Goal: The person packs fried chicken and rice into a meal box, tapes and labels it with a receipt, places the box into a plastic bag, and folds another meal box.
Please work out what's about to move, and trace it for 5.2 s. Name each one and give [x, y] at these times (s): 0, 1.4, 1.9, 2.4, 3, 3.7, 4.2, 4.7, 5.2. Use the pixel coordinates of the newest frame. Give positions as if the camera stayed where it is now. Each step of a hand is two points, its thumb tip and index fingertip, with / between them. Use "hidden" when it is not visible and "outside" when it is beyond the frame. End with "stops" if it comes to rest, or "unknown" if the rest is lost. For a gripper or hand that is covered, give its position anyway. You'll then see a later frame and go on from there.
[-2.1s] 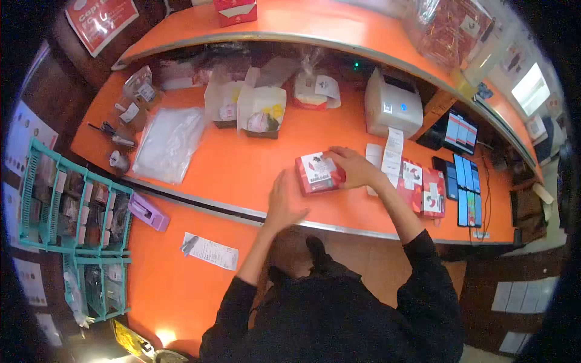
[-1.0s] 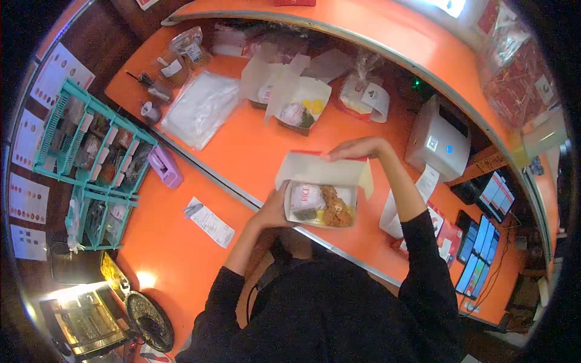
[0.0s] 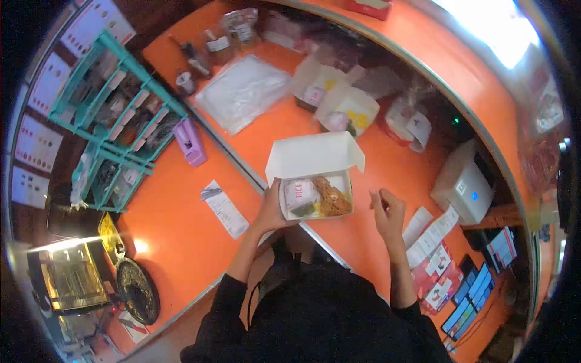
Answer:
red and white meal box: [315, 191] hidden hidden hidden hidden hidden hidden hidden [294, 158]
left hand: [300, 219]/[284, 177] [125, 347]/[125, 341] [112, 342]/[112, 337] [93, 350]/[92, 347] [89, 351]/[89, 348] [84, 344]/[84, 344] [91, 351]/[91, 349] [93, 351]/[94, 350] [113, 358]/[109, 356]
right hand: [372, 193]/[376, 202] [98, 331]/[100, 328] unknown

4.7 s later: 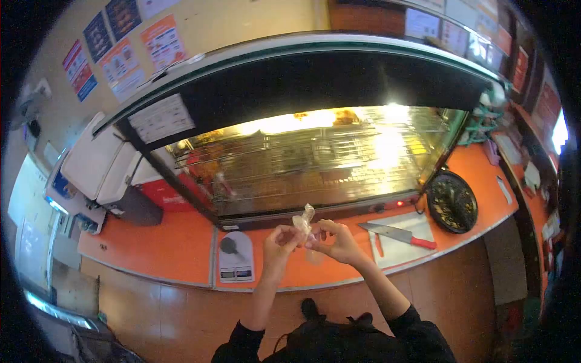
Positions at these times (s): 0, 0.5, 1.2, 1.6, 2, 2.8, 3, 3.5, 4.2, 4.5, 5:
left hand: [300, 233]/[298, 232] [452, 244]/[461, 232] [505, 272]/[511, 267] [528, 252]/[535, 249] [530, 205]/[532, 202] [527, 185]/[527, 184] [528, 184]/[528, 183] [526, 183]/[526, 178] [526, 188]/[529, 176] [532, 182]/[532, 172] [533, 171]/[529, 168]
right hand: [307, 243]/[313, 237] [459, 250]/[462, 249] [536, 241]/[529, 233] [546, 217]/[543, 216] [532, 192]/[532, 188] [531, 189]/[529, 184] [531, 189]/[530, 184] [529, 191]/[527, 183] [528, 189]/[528, 182] [525, 195]/[525, 189] [528, 192]/[528, 187]

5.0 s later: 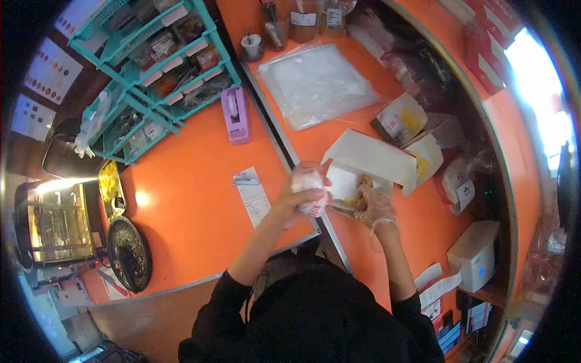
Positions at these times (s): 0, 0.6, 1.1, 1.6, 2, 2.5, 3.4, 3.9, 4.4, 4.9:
red and white meal box: [359, 185] [359, 185] [362, 195] [365, 197] [363, 196] [360, 195] [356, 198] stops
rice ball in paper printed RICE: [310, 192] [316, 151] stops
fried chicken piece: [363, 192] [367, 198] [377, 200] [393, 196] [362, 190] stops
bunch of yellow pickle slices: hidden [360, 211] [360, 211] [360, 211] [360, 211] [360, 211] [358, 216] [357, 214] [389, 202] [423, 166]
left hand: [322, 196]/[318, 170] [327, 154]/[317, 130] [344, 215]/[347, 204] [338, 208]/[338, 204] [338, 210]/[339, 208] [339, 213]/[336, 206] [337, 212]/[329, 212] [338, 212]/[330, 212] [337, 215]/[330, 216] [343, 208]/[336, 206]
right hand: [357, 209]/[363, 190] [365, 216]/[364, 192] [371, 219]/[378, 197] [390, 217]/[395, 195] [367, 208]/[360, 196] [370, 218]/[368, 209] [361, 214]/[361, 203] [365, 210]/[364, 204] [388, 205]/[388, 197] [421, 167]/[421, 163]

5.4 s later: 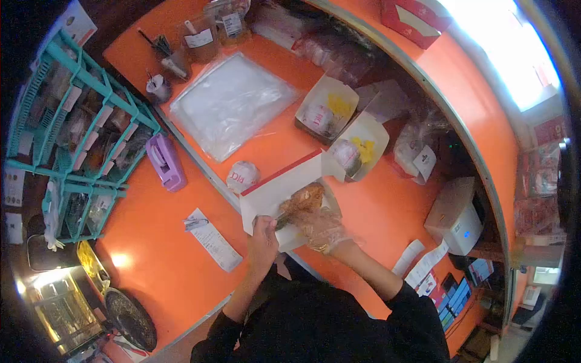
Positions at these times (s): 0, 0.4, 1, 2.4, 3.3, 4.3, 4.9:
red and white meal box: [292, 211] [293, 211] [297, 210] [282, 209] [275, 207] [276, 209] [274, 213]
small green sauce packet: [281, 222] [266, 216] stops
bunch of yellow pickle slices: [315, 217] [315, 217] [297, 232] [296, 209] [337, 97] [337, 105] [337, 105]
left hand: [274, 221]/[269, 219] [268, 220]/[264, 219] [271, 216]/[267, 215] [255, 218]/[250, 218] [254, 220]/[249, 220] [259, 224]/[254, 224] [253, 222]/[249, 222]
right hand: [304, 233]/[296, 222] [314, 230]/[304, 213] [298, 232]/[295, 215] [301, 216]/[300, 212] [340, 94]/[342, 89] [280, 238]/[281, 234] [287, 233]/[285, 220]

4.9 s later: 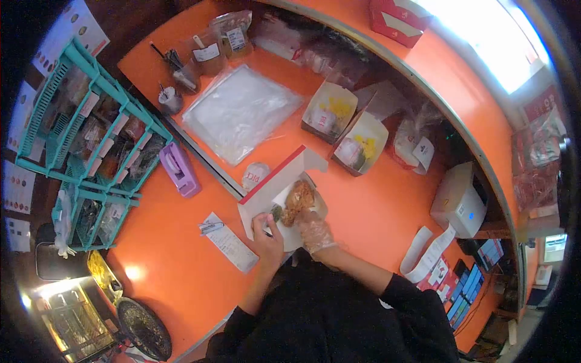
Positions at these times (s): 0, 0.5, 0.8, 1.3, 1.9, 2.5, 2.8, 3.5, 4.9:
red and white meal box: [290, 207] [290, 205] [291, 201] [287, 203] [283, 198] [286, 198] [291, 203] [285, 214] [292, 220]
small green sauce packet: [277, 212] [277, 212] [277, 212] [277, 212] [277, 212] [277, 212] [277, 212] [277, 212] [287, 234]
left hand: [270, 216]/[266, 217] [276, 214]/[270, 212] [275, 214]/[269, 213] [269, 212]/[266, 212] [266, 212]/[262, 212] [272, 216]/[267, 216] [277, 217]/[271, 216] [271, 225]/[267, 224] [285, 242]/[280, 241]
right hand: [301, 228]/[299, 216] [306, 214]/[308, 210] [306, 219]/[303, 208] [303, 223]/[300, 217] [339, 141]/[338, 139] [347, 101]/[345, 97] [316, 212]/[316, 203] [324, 194]/[320, 185] [305, 218]/[310, 207]

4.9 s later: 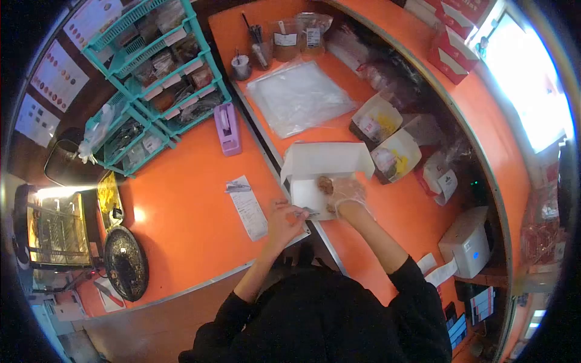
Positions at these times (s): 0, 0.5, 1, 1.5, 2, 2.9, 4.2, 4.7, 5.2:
red and white meal box: [324, 189] [326, 190] [331, 187] [310, 200] stops
rice ball in plain white paper: hidden hidden hidden hidden hidden hidden [47, 253] [31, 274] [61, 325]
left hand: [306, 215]/[302, 213] [312, 226]/[306, 217] [296, 256]/[290, 261] [185, 345]/[180, 341] [125, 358]/[124, 354] [69, 331]/[73, 334] [50, 256]/[46, 247] [33, 276]/[30, 269] [58, 323]/[61, 320]
right hand: [331, 200]/[338, 194] [338, 192]/[343, 187] [342, 187]/[344, 183] [129, 322]/[118, 307] [96, 350]/[96, 348] [58, 313]/[58, 314] [66, 312]/[67, 310] [73, 320]/[74, 321] [92, 355]/[92, 353]

